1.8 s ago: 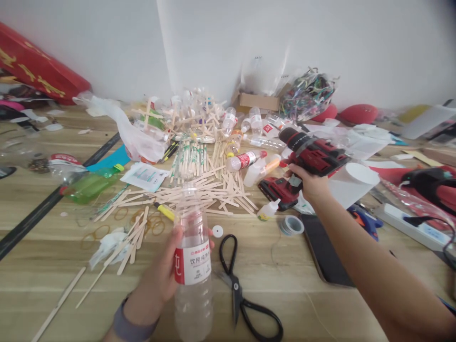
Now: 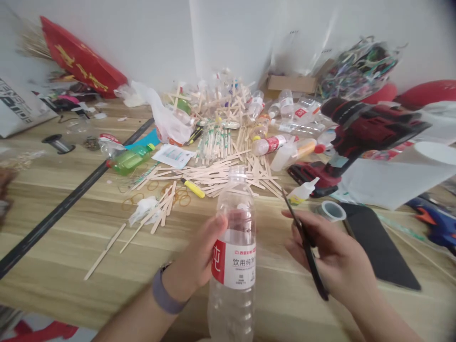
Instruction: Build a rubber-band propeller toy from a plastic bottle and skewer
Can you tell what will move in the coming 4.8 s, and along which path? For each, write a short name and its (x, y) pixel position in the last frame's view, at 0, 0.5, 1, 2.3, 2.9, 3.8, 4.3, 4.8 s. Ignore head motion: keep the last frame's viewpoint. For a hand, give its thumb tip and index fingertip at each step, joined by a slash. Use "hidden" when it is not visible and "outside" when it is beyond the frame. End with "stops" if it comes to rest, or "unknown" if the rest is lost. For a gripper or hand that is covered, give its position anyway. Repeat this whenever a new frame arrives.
clear plastic bottle with red and white label: (234, 261) (228, 255) (224, 258) (220, 264) (225, 253) (231, 252) (234, 251) (233, 241)
black-handled scissors: (302, 233) (283, 239) (283, 243) (283, 245) (280, 251) (275, 252) (287, 251) (284, 251)
left hand: (226, 212)/(246, 215) (223, 206)/(238, 208) (233, 207)/(244, 216) (228, 208)/(248, 232) (227, 206)/(241, 211) (226, 210)/(232, 203) (227, 209)/(233, 201) (231, 214)/(228, 194)
right hand: (286, 235)/(282, 211) (287, 243)/(276, 225) (290, 244)/(279, 228) (285, 247)/(273, 234) (272, 257)/(268, 238) (267, 254)/(266, 241) (271, 258)/(274, 247) (266, 262)/(273, 243)

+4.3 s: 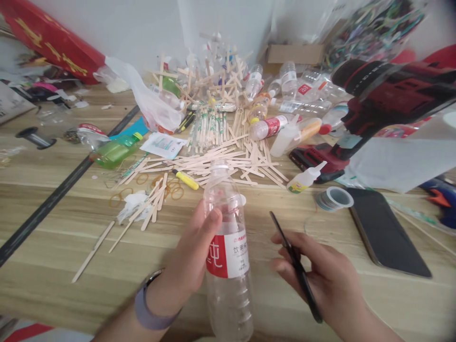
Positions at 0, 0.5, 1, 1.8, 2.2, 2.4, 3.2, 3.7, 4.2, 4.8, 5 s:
clear plastic bottle with red and white label: (227, 253) (225, 243) (225, 233) (230, 256) (222, 249) (223, 245) (213, 227) (206, 219) (201, 219) (201, 205) (200, 206)
black-handled scissors: (289, 250) (285, 249) (295, 255) (291, 241) (297, 233) (292, 234) (270, 231) (279, 220) (309, 230) (314, 254) (285, 280)
left hand: (218, 205)/(227, 194) (222, 212)/(220, 186) (229, 226)/(216, 190) (219, 210)/(225, 199) (212, 198)/(229, 198) (214, 198)/(228, 196) (192, 185)/(211, 193) (181, 181)/(205, 185) (177, 185)/(209, 194) (180, 182)/(192, 180) (171, 180)/(199, 183)
right hand: (270, 261)/(274, 245) (265, 264)/(273, 240) (274, 272)/(283, 267) (281, 249)/(291, 238) (280, 235)/(281, 224) (269, 236)/(268, 219) (276, 242)/(268, 225) (279, 240)/(277, 213) (287, 251)/(279, 215) (293, 253)/(280, 237) (261, 273)/(254, 267)

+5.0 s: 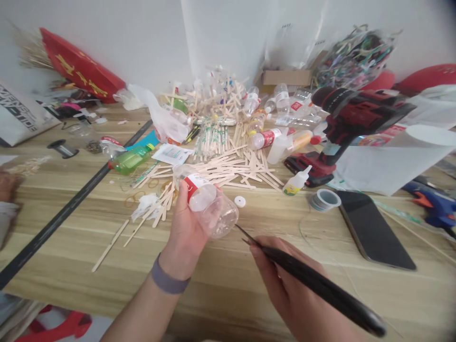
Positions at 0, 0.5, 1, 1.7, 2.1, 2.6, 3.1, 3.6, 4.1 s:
clear plastic bottle with red and white label: (206, 201) (207, 204) (205, 199) (202, 200) (202, 201) (202, 200) (200, 199) (193, 191) (191, 192)
black-handled scissors: (274, 255) (258, 255) (256, 250) (255, 251) (257, 254) (253, 247) (252, 243) (259, 235) (251, 234)
left hand: (182, 180)/(205, 182) (181, 183)/(213, 187) (190, 183)/(211, 185) (197, 189)/(213, 190) (197, 191)/(214, 192) (198, 189)/(216, 191) (200, 189)/(216, 192) (207, 186)/(208, 190) (208, 186)/(209, 190)
right hand: (255, 250)/(250, 247) (246, 247)/(239, 233) (248, 242)/(240, 228) (247, 243)/(240, 229) (251, 249)/(241, 229) (254, 244)/(240, 225) (252, 241)/(241, 224) (247, 229)/(240, 240) (250, 227)/(239, 228)

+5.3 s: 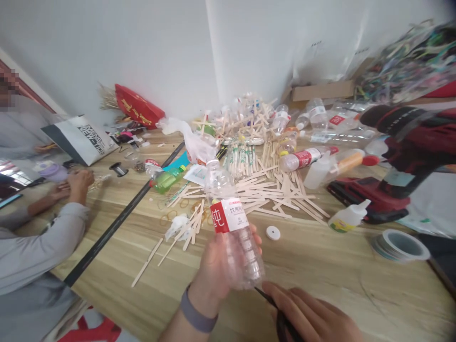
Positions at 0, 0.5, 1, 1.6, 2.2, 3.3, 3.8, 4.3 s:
clear plastic bottle with red and white label: (232, 225) (243, 225) (235, 222) (232, 227) (233, 228) (232, 225) stops
black-handled scissors: hidden hidden hidden (275, 301) (275, 297) hidden (285, 300) hidden
left hand: (224, 231)/(250, 230) (226, 225)/(257, 225) (230, 221)/(250, 225) (222, 220)/(245, 225) (225, 221)/(246, 226) (244, 225)/(242, 225) (241, 226)/(241, 226) (239, 226)/(243, 228)

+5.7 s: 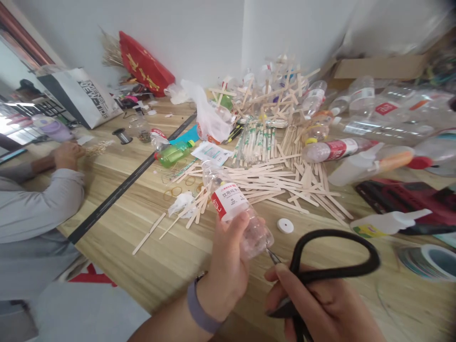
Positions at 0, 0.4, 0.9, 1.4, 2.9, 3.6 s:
black-handled scissors: (292, 281) (291, 280) (292, 281) (293, 289) (287, 286) (299, 300)
right hand: (276, 271)/(271, 304) (276, 275)/(267, 287) (276, 274)/(265, 287) (281, 268)/(268, 291) (289, 284)/(271, 268) (280, 264)/(264, 297)

